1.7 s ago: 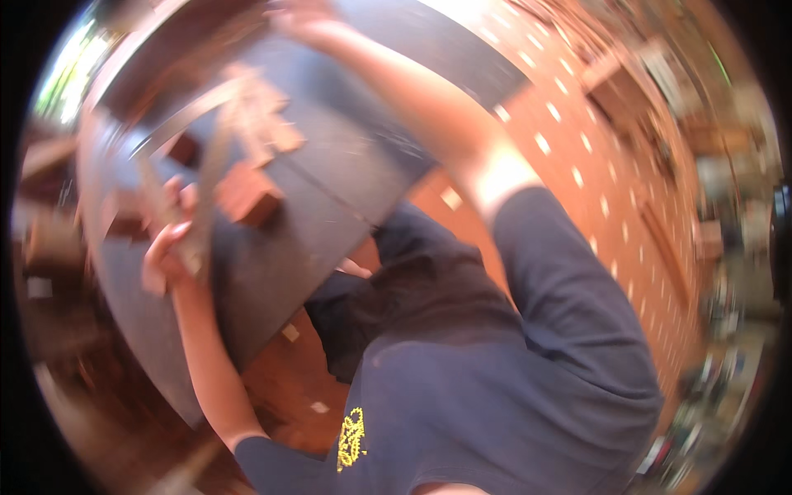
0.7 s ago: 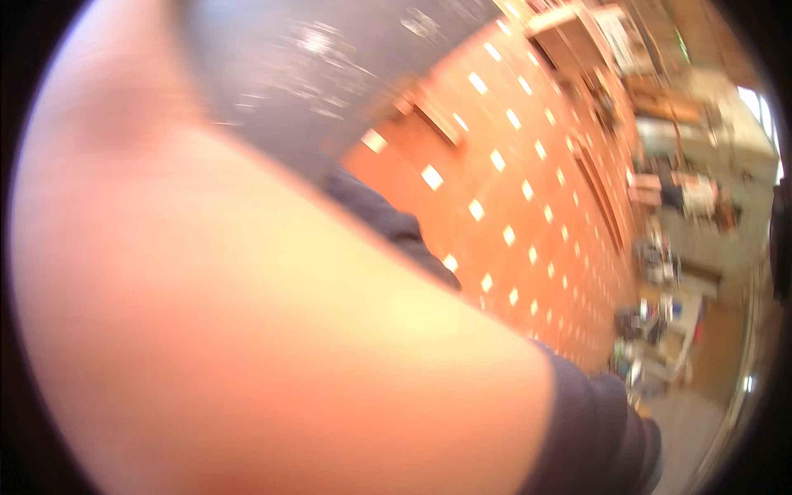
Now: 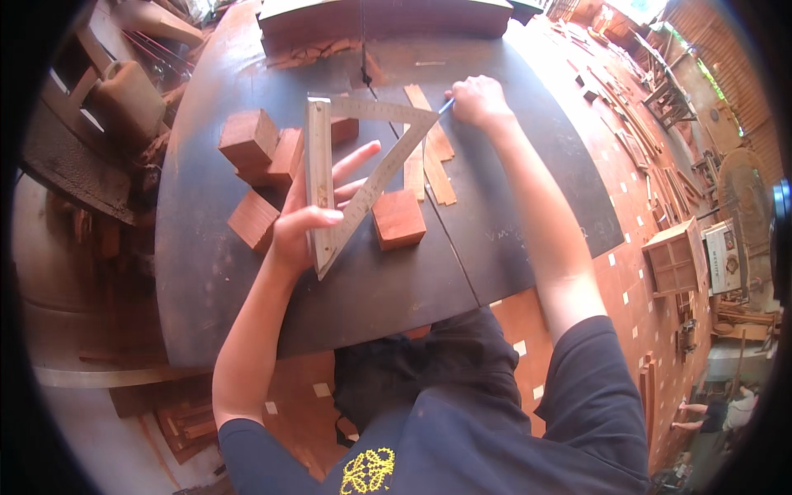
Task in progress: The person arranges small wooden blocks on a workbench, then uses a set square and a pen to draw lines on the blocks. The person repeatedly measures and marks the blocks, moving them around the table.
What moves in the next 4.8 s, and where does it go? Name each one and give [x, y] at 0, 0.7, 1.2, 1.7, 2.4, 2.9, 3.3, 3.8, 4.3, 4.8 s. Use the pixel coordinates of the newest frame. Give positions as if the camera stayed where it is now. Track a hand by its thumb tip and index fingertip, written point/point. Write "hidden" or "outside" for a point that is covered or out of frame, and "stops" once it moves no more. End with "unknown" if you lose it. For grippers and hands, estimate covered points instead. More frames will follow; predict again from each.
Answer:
metal triangular set square: [319, 167] [328, 177] [323, 174] [332, 185] [350, 201] [358, 185] stops
blue ballpoint pen: [447, 106] [471, 107] [431, 137] [449, 158] [486, 180] [493, 170] [495, 170] [462, 167] [445, 181] [445, 184]
left hand: [342, 225]/[345, 120] [303, 168]/[349, 137] [313, 175]/[332, 137] [337, 214]/[352, 155] [351, 217]/[373, 178] [370, 224]/[363, 157] [376, 234]/[354, 149] [374, 226]/[350, 144] [378, 229]/[357, 150] [376, 228]/[355, 151]
right hand: [449, 98]/[460, 103] [441, 84]/[449, 89] [403, 136]/[412, 119] [415, 172]/[440, 161] [446, 217]/[471, 190] [452, 203]/[472, 177] [454, 188]/[451, 158] [396, 182]/[413, 219] [379, 215]/[388, 221] [376, 207]/[405, 221]

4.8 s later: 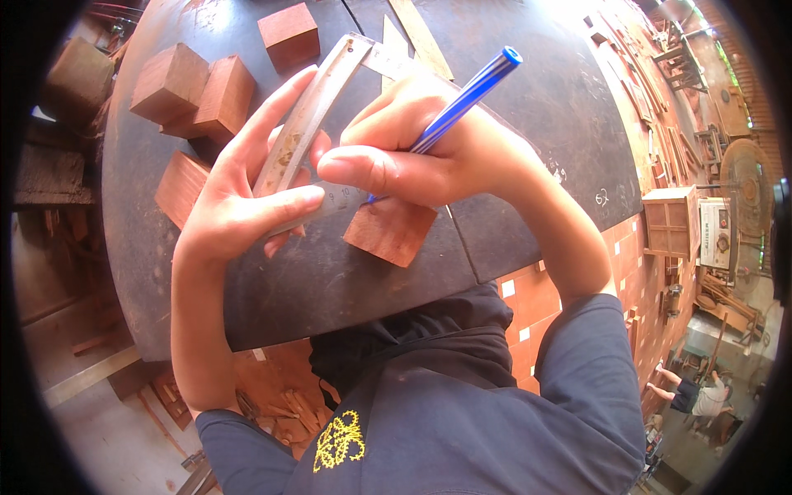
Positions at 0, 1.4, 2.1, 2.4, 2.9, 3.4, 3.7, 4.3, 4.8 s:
metal triangular set square: [301, 126] [236, 98] [274, 118] [288, 127] [312, 145] [305, 144] [300, 138] stops
blue ballpoint pen: [441, 125] [469, 220] [507, 133] [490, 94] [449, 192] [375, 244] [391, 225] [445, 173] [472, 146]
reddish wooden block: [390, 230] [390, 230] [390, 230] [390, 230] [390, 230] [357, 262] [373, 245] [376, 215] [376, 215]
left hand: [332, 195]/[306, 78] [271, 125]/[234, 55] [294, 166]/[293, 57] [303, 189]/[310, 74] [314, 198]/[322, 87] [313, 188]/[338, 97] [297, 194]/[327, 95] [299, 196]/[322, 88] [330, 192]/[317, 86]
right hand: [326, 168]/[377, 179] [388, 257]/[437, 171] [525, 293]/[480, 172] [434, 42]/[384, 73] [321, 197]/[340, 200] [357, 307]/[342, 231] [383, 287]/[351, 212] [367, 223]/[362, 149] [346, 139]/[373, 167]

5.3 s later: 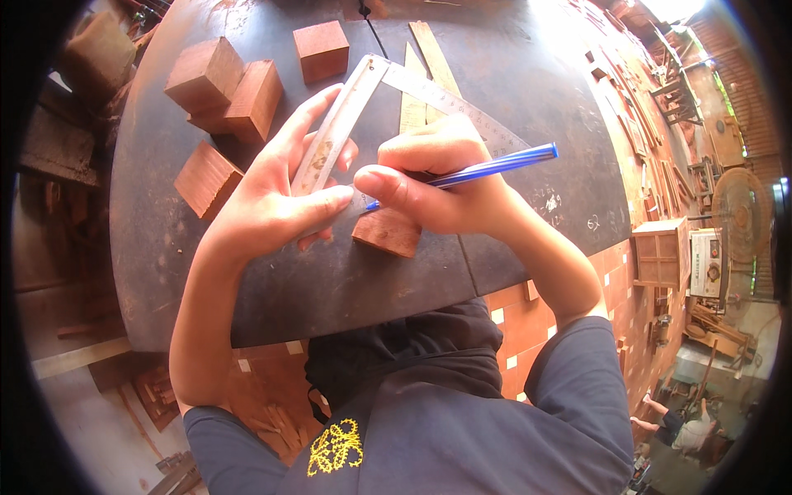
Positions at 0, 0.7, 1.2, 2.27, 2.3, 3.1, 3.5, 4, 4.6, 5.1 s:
metal triangular set square: [329, 139] [330, 141] [310, 111] [311, 121] [303, 110] [284, 150] [284, 152] [295, 144] [343, 150] [316, 116]
blue ballpoint pen: [462, 176] [471, 168] [585, 46] [489, 113] [489, 115] [591, 95] [462, 133] [437, 150] [473, 147] [456, 138]
left hand: [360, 196]/[337, 91] [366, 191]/[341, 97] [259, 110]/[323, 84] [118, 144]/[283, 63] [120, 146]/[285, 59] [291, 121]/[294, 102] [292, 116]/[297, 100] [331, 166]/[323, 116] [377, 183]/[363, 133] [331, 144]/[325, 103]
right hand: [356, 185]/[393, 193] [377, 169]/[416, 181] [577, 8]/[552, 10] [435, 79]/[410, 78] [439, 79]/[411, 77] [565, 27]/[553, 37] [397, 148]/[394, 110] [402, 198]/[413, 128] [438, 202]/[458, 131] [418, 181]/[440, 129]

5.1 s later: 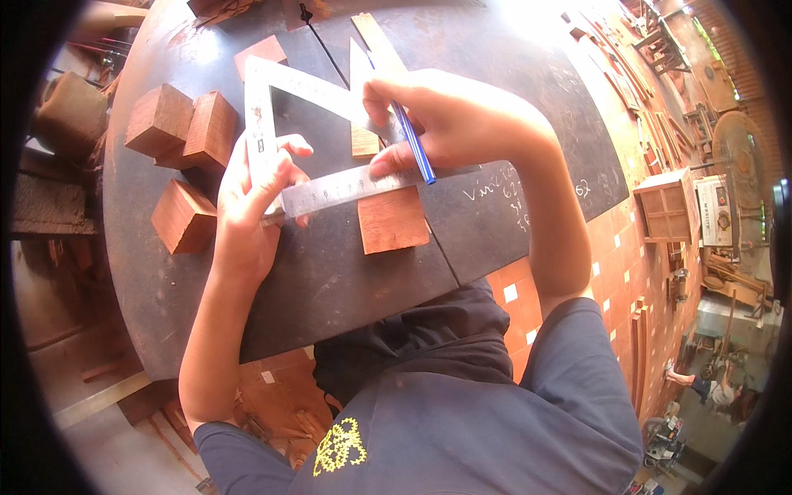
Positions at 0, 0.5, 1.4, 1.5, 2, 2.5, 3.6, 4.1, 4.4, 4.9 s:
metal triangular set square: [262, 136] [246, 131] [226, 129] [227, 130] [238, 135] [239, 142] [235, 130] [241, 136] [237, 139] [234, 139]
blue ballpoint pen: [406, 126] [427, 92] [411, 129] [449, 83] [441, 136] [404, 147] [402, 163] [417, 127] [408, 139] [409, 135]
left hand: [281, 161]/[275, 119] [291, 177]/[257, 104] [263, 179]/[243, 107] [258, 183]/[241, 109] [274, 179]/[260, 117] [272, 182]/[260, 142] [273, 184]/[254, 116] [270, 174]/[263, 130] [267, 173]/[261, 138] [261, 178]/[257, 139]
right hand: [373, 179]/[390, 120] [378, 104]/[411, 60] [357, 215]/[368, 158] [379, 84]/[382, 94] [337, 134]/[363, 171] [299, 162]/[332, 173] [299, 182]/[334, 185] [308, 140]/[347, 164] [301, 157]/[341, 167] [300, 144]/[348, 167]

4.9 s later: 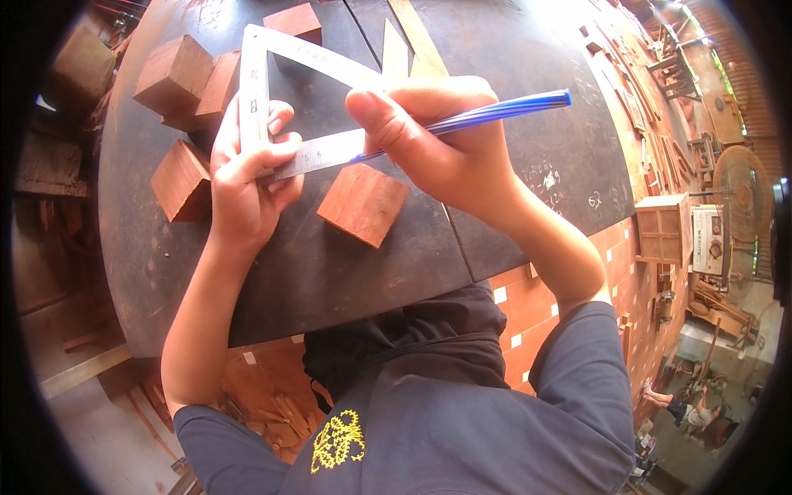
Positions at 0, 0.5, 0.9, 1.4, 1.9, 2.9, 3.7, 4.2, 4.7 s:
metal triangular set square: [255, 103] [248, 101] [249, 96] [266, 83] [271, 80] [240, 122] [251, 111] [253, 105] [255, 100]
blue ballpoint pen: [458, 123] [474, 115] [551, 80] [485, 80] [458, 81] [422, 94] [440, 117] [445, 122] [463, 124]
reddish wooden block: [363, 204] [363, 204] [363, 204] [363, 204] [349, 218] [339, 229] stops
left hand: [279, 148]/[279, 106] [258, 151]/[259, 100] [272, 139]/[262, 77] [302, 136]/[287, 51] [303, 131]/[287, 57] [275, 119]/[266, 100] [281, 98]/[283, 82] [283, 100]/[286, 82] [288, 104]/[287, 83]
right hand: [343, 113]/[384, 146] [355, 104]/[382, 127] [455, 4]/[468, 1] [409, 106]/[444, 65] [394, 94]/[438, 70] [369, 110]/[405, 82] [387, 116]/[432, 103] [394, 126]/[441, 124] [393, 105]/[436, 99]

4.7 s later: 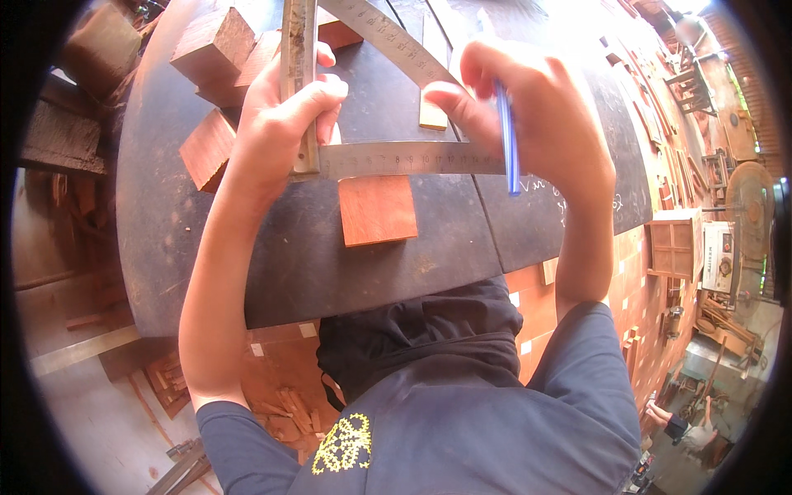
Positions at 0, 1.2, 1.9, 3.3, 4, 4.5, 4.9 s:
metal triangular set square: [298, 77] [302, 81] [300, 82] [268, 83] [293, 81] [296, 85] [291, 98]
blue ballpoint pen: [504, 114] [474, 171] [516, 130] [435, 185] [539, 122] [515, 174] [496, 168]
reddish wooden block: [377, 209] [377, 209] [377, 209] [391, 197] [395, 177] stops
left hand: [333, 83]/[330, 63] [337, 92]/[332, 70] [331, 94]/[330, 75] [295, 68]/[298, 60] [311, 76]/[324, 67] [318, 78]/[328, 70] [319, 93]/[320, 79]
right hand: [439, 91]/[478, 90] [363, 147]/[391, 175] [424, 82]/[424, 111] [426, 234]/[402, 178] [477, 159]/[452, 96] [385, 194]/[421, 188] [363, 198]/[395, 186]

